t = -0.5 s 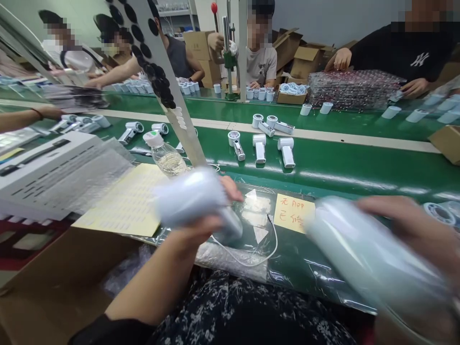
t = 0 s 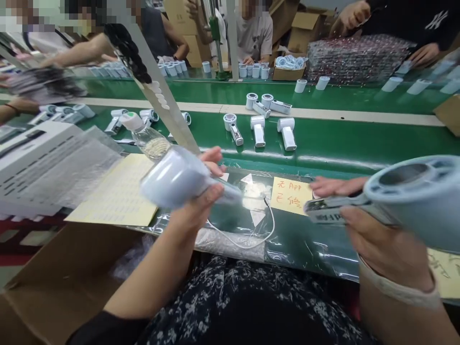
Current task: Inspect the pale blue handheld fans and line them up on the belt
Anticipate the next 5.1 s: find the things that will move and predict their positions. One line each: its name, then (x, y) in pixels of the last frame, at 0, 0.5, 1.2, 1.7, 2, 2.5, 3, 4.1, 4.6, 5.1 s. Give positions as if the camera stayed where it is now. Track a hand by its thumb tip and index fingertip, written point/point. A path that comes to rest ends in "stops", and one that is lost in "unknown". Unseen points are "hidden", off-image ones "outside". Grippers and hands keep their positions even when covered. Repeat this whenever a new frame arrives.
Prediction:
pale blue handheld fan: (185, 182) (172, 178) (277, 197) (373, 184) (411, 182) (421, 192) stops
pale blue handheld fan: (395, 199) (385, 204) (300, 205) (410, 189) (438, 188) (441, 191) stops
pale blue handheld fan: (258, 130) (258, 130) (258, 130) (258, 130) (258, 130) (261, 126) (218, 174) (217, 188) (210, 185) (218, 186)
pale blue handheld fan: (287, 132) (287, 132) (287, 132) (287, 132) (287, 132) (279, 123) (231, 161) (237, 175) (234, 173) (242, 175)
white charging cable: (259, 243) (259, 243) (259, 243) (259, 243) (259, 243) (259, 243) (259, 243) (234, 281) (236, 269) (249, 268)
left hand: (230, 195)/(227, 182) (208, 201)/(211, 178) (272, 195)/(268, 168) (257, 185)/(253, 174) (261, 191)/(258, 180) (258, 188)/(256, 183) (229, 174)/(248, 172) (178, 194)/(231, 195) (171, 178)/(221, 192) (184, 183)/(231, 190)
right hand: (340, 201)/(338, 191) (346, 207)/(342, 192) (260, 227)/(293, 169) (357, 191)/(374, 176) (363, 176)/(379, 160) (276, 139)/(282, 136) (248, 209)/(253, 187) (244, 231)/(251, 250) (247, 223)/(250, 241) (257, 223)/(257, 241)

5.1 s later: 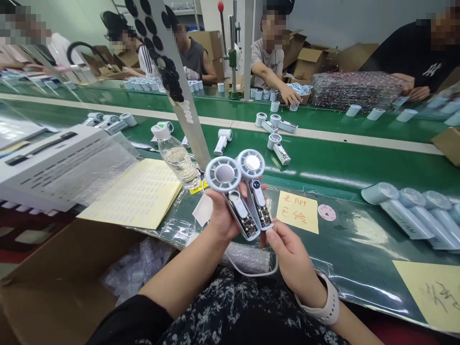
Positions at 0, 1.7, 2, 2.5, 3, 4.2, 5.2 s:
pale blue handheld fan: (231, 194) hidden (244, 206) (256, 209) (254, 212) (255, 214) (281, 226)
pale blue handheld fan: (255, 185) (288, 226) (301, 216) (293, 217) (289, 218) (297, 224) (332, 235)
white charging cable: (259, 275) (267, 253) stops
right hand: (266, 231)/(265, 250) (285, 234)/(280, 219) (294, 224)/(287, 218) (283, 231)/(279, 222) (281, 235)/(277, 224) (289, 230)/(282, 230) (326, 227)/(300, 223)

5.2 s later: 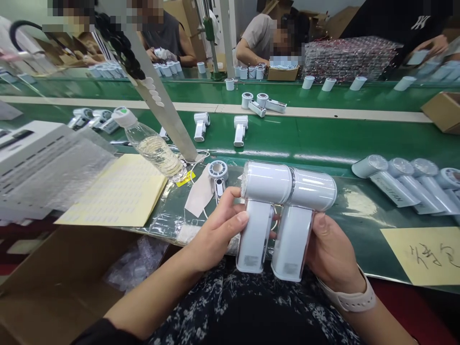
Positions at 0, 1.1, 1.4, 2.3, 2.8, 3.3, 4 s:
pale blue handheld fan: (260, 211) (254, 207) (256, 211) (255, 211) (255, 235) (173, 189) (276, 184)
pale blue handheld fan: (300, 218) (294, 210) (293, 212) (286, 214) (301, 228) (298, 205) (296, 183)
left hand: (251, 211)/(255, 196) (256, 213)/(256, 194) (256, 219)/(254, 201) (258, 214)/(253, 204) (258, 237)/(265, 219) (223, 204)/(219, 185) (270, 206)/(259, 174)
right hand: (312, 206)/(286, 205) (306, 200)/(289, 194) (296, 199)/(285, 191) (291, 204)/(280, 199) (294, 241)/(299, 207) unknown

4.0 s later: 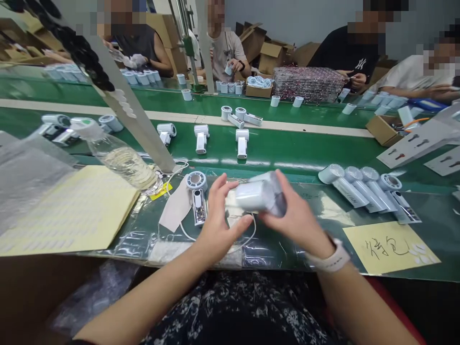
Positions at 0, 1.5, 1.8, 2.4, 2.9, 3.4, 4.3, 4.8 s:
pale blue handheld fan: (252, 196) (313, 193) stops
pale blue handheld fan: (269, 194) (333, 193) stops
pale blue handheld fan: (198, 196) (187, 209) (183, 209) (159, 207) (168, 206) (146, 215) (153, 219) (177, 209)
pale blue handheld fan: (242, 142) (199, 197) (187, 206) (143, 197) (144, 198) (112, 204) (123, 212) (172, 208)
white charging cable: (246, 241) (246, 241) (238, 256) (217, 282) (215, 284) (215, 282) (212, 291) (226, 279)
left hand: (246, 218)/(236, 187) (181, 202)/(207, 198) (167, 200)/(198, 207) (139, 201)/(193, 207) (148, 206)/(198, 208) (127, 210)/(187, 214) (133, 215)/(190, 210) (183, 207)/(206, 187)
right hand: (258, 214)/(276, 173) (230, 220)/(218, 220) (242, 211)/(245, 216) (208, 248)/(217, 260) (210, 243)/(217, 260) (214, 237)/(222, 257) (215, 237)/(220, 253) (234, 234)/(236, 251)

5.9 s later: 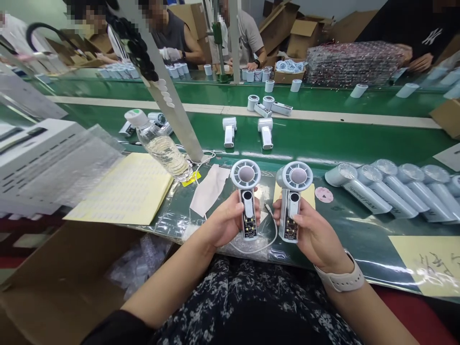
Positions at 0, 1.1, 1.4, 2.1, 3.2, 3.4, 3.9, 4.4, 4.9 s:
pale blue handheld fan: (247, 195) (249, 201) (244, 205) (246, 203) (254, 208) (252, 206) (268, 211) stops
pale blue handheld fan: (294, 196) (288, 204) (288, 210) (292, 208) (300, 216) (306, 218) (309, 212) (300, 215) (297, 217)
left hand: (245, 202)/(256, 194) (260, 222)/(257, 202) (255, 218)/(255, 203) (256, 217)/(255, 202) (268, 233)/(265, 213) (249, 208)/(263, 212) (266, 221)/(268, 204) (266, 218)/(264, 206) (265, 212)/(262, 207)
right hand: (289, 213)/(283, 202) (282, 218)/(276, 207) (283, 220)/(275, 212) (288, 214)/(279, 214) (302, 206)/(287, 211) (303, 207)/(292, 222) (314, 203)/(302, 196) (296, 204)/(287, 200) (298, 207)/(284, 205)

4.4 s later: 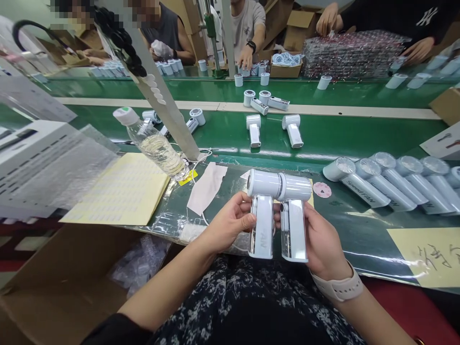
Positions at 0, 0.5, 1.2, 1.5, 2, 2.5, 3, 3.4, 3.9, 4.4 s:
pale blue handheld fan: (263, 208) (261, 208) (264, 205) (257, 238) (100, 190) (199, 196) (444, 170) outside outside hidden
pale blue handheld fan: (295, 212) (292, 213) (299, 212) (304, 239) (318, 220) (333, 197) outside outside outside hidden
pale blue handheld fan: (293, 129) (293, 129) (293, 129) (293, 129) (293, 129) (293, 129) (293, 129) (293, 129) (319, 113) (267, 117)
pale blue handheld fan: (254, 129) (254, 129) (254, 129) (254, 129) (254, 129) (254, 129) (254, 129) (254, 129) (254, 129) (244, 120)
left hand: (261, 215)/(260, 203) (260, 209)/(259, 204) (263, 223)/(260, 201) (264, 238)/(273, 220) (165, 215)/(188, 183) (230, 224)/(237, 161) (264, 203)/(260, 186) (252, 193)/(252, 189) (249, 197)/(251, 192) (249, 203)/(251, 195)
right hand: (293, 200)/(283, 196) (295, 203)/(281, 202) (294, 215)/(293, 197) (279, 247)/(291, 217) unknown

